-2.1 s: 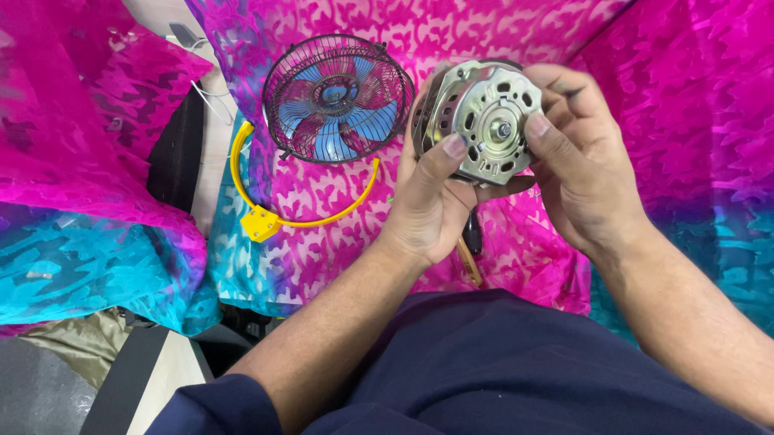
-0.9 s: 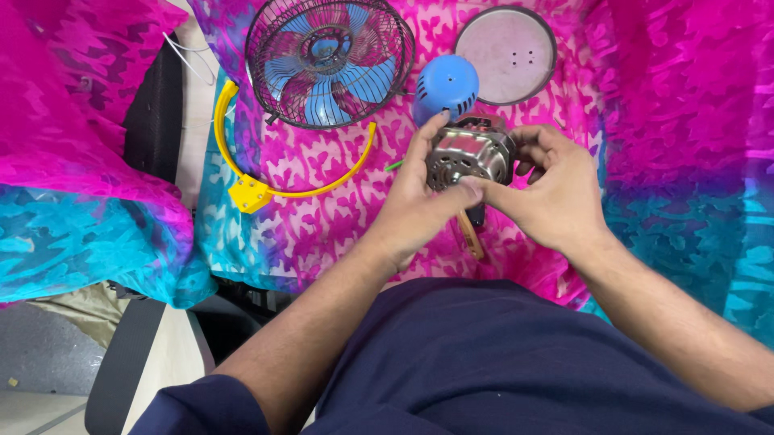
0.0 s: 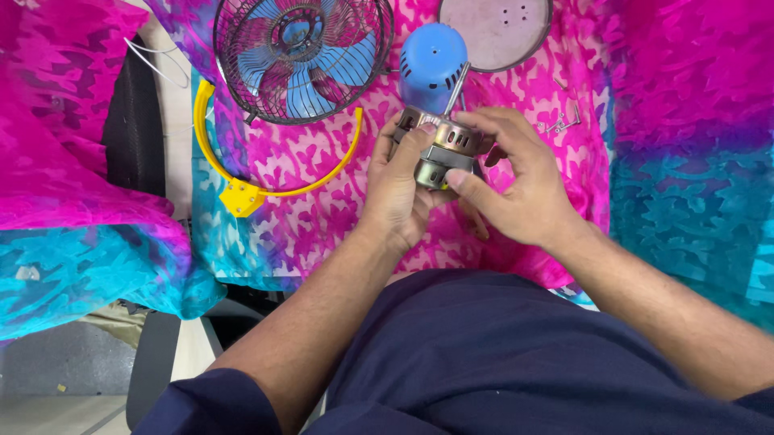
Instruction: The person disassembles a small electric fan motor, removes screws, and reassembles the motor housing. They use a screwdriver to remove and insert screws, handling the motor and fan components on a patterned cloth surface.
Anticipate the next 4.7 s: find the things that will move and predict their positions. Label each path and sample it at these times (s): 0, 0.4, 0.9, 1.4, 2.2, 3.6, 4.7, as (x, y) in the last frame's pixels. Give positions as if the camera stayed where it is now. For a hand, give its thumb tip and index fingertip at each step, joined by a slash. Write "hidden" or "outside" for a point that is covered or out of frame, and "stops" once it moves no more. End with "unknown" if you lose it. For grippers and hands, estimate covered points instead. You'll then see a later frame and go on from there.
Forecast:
metal fan motor: (443, 150) (418, 175) (426, 155) (408, 61) (438, 111) (402, 180) (443, 138)
long silver screw: (568, 124) (568, 124) (568, 124) (568, 124) (568, 124) (552, 119) (441, 133)
left hand: (424, 130)/(413, 114) (416, 159)/(396, 148) (427, 150)/(397, 141) (373, 78)/(365, 31) (400, 124)/(399, 100) (403, 172)/(387, 154) (462, 150)/(441, 134)
right hand: (455, 179)/(464, 119) (563, 130)/(561, 119) (564, 143)/(567, 134) (565, 141)/(571, 143) (560, 136)/(567, 138) (560, 130)/(568, 126) (461, 105)/(462, 100)

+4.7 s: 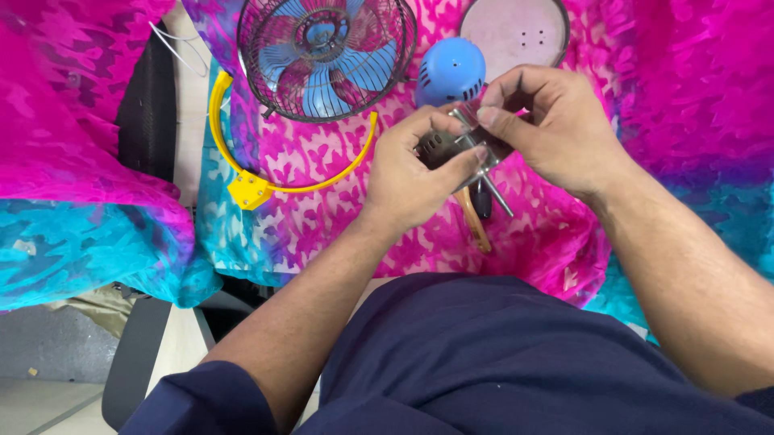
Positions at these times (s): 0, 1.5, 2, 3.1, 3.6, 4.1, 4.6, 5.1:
metal fan motor: (462, 143) (498, 38) (510, 26) (524, 18) (523, 23) (476, 59) (439, 114) (430, 129)
long silver screw: (472, 128) (525, 53) (531, 49) (535, 65) (537, 58) hidden hidden hidden
left hand: (480, 155)/(460, 139) (517, 96)/(505, 44) (531, 88)/(504, 47) (541, 98)/(524, 28) (544, 105)/outside (488, 97)/(473, 57) (401, 97)/(403, 93) (388, 111)/(395, 106)
right hand: (482, 113)/(483, 108) (537, 55)/(544, 39) (546, 55)/(541, 30) (556, 68)/(558, 43) (551, 78)/(581, 5) (579, 72)/(611, 28) (547, 156)/(561, 130) (556, 159)/(562, 125)

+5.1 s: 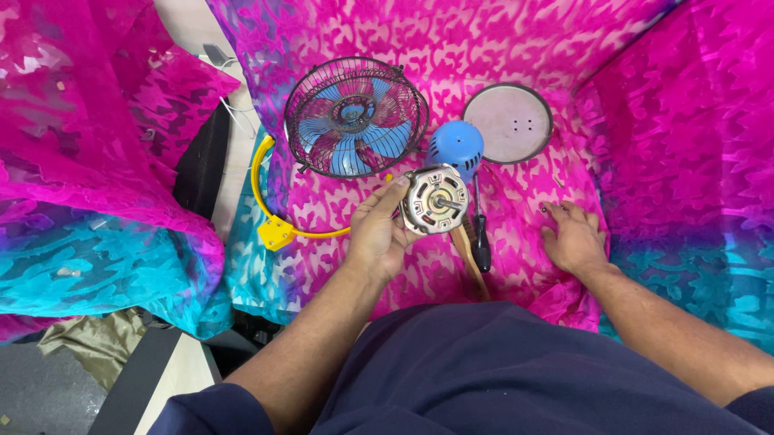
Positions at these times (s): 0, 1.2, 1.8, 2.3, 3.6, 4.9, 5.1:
metal fan motor: (434, 201) (459, 219) (449, 239) (451, 259) (443, 270) stops
left hand: (400, 184)/(406, 180) (445, 190)/(446, 190) (446, 208)/(445, 207) (448, 231)/(445, 229) (437, 246)/(433, 246) stops
right hand: (544, 234)/(547, 205) (481, 194)/(482, 185) (462, 221)/(462, 218) (453, 234)/(458, 233) (447, 252)/(450, 255) (447, 245)/(453, 248) (445, 250)/(450, 245)

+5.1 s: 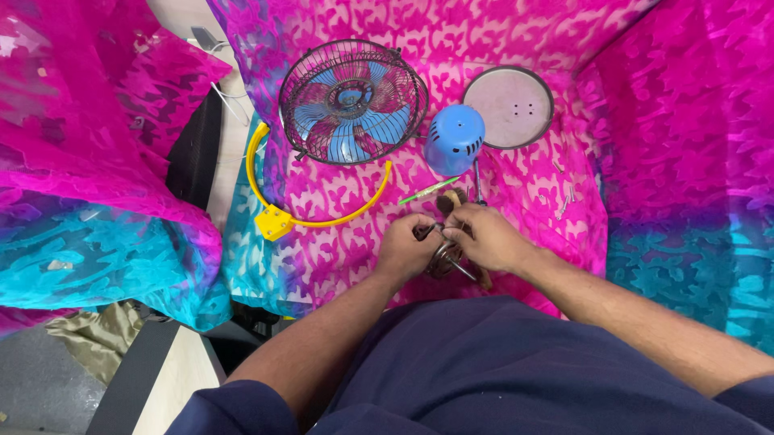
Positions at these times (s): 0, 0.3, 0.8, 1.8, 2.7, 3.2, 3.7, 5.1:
metal fan motor: (443, 254) (443, 253) (443, 257) (433, 251) (437, 250) (417, 233) (415, 228) (419, 233)
black-handled screwdriver: (479, 193) (479, 193) (479, 193) (479, 193) (472, 212) (485, 223) (508, 192) (469, 249)
left hand: (439, 233)/(436, 230) (436, 233)/(434, 229) (439, 231)/(434, 227) (430, 223)/(423, 225) (431, 224)/(424, 226) (421, 213)/(409, 210) (405, 204)/(397, 207) (420, 212)/(413, 210)
right hand: (447, 233)/(451, 228) (449, 233)/(450, 231) (445, 234)/(445, 234) (482, 256)/(504, 255) (482, 242)/(506, 231) (509, 243)/(519, 238) (520, 213)/(521, 216) (494, 257)/(487, 254)

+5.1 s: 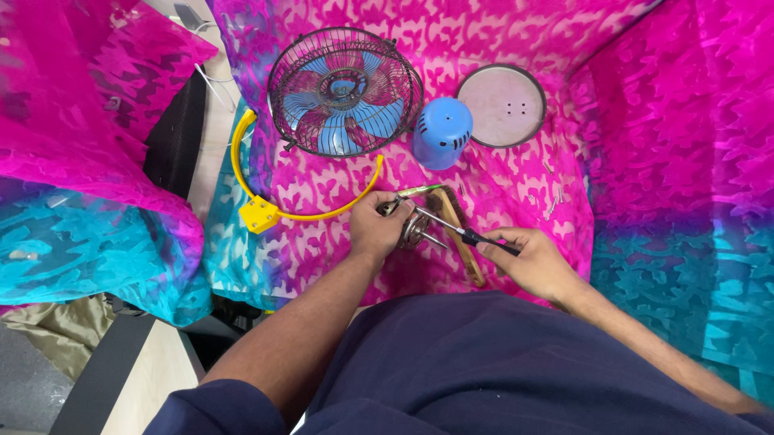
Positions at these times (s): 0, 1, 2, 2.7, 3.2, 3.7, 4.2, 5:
right hand: (482, 249)/(476, 247) (478, 248)/(479, 266) (493, 252)/(489, 253) (488, 251)/(494, 246) (487, 254)/(495, 247) (485, 257)/(498, 253) (489, 263)/(493, 258) (489, 268)/(493, 253)

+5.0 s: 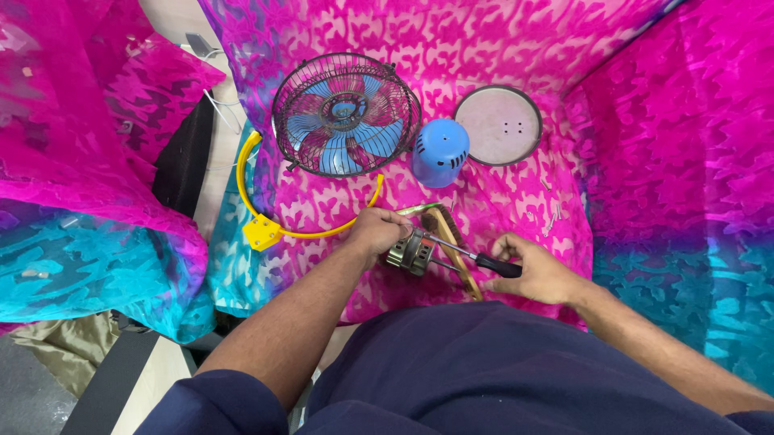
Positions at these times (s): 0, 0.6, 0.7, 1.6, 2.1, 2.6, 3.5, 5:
black-handled screwdriver: (475, 257) (480, 246) (479, 241) (482, 240) (483, 234) (481, 233) (478, 228) (490, 232)
right hand: (489, 282)/(492, 267) (518, 249)/(519, 239) (523, 237)/(523, 238) (529, 251)/(525, 244) (525, 244)/(525, 244) (524, 241)/(525, 246) (512, 243)/(520, 234) (534, 226)/(528, 242)

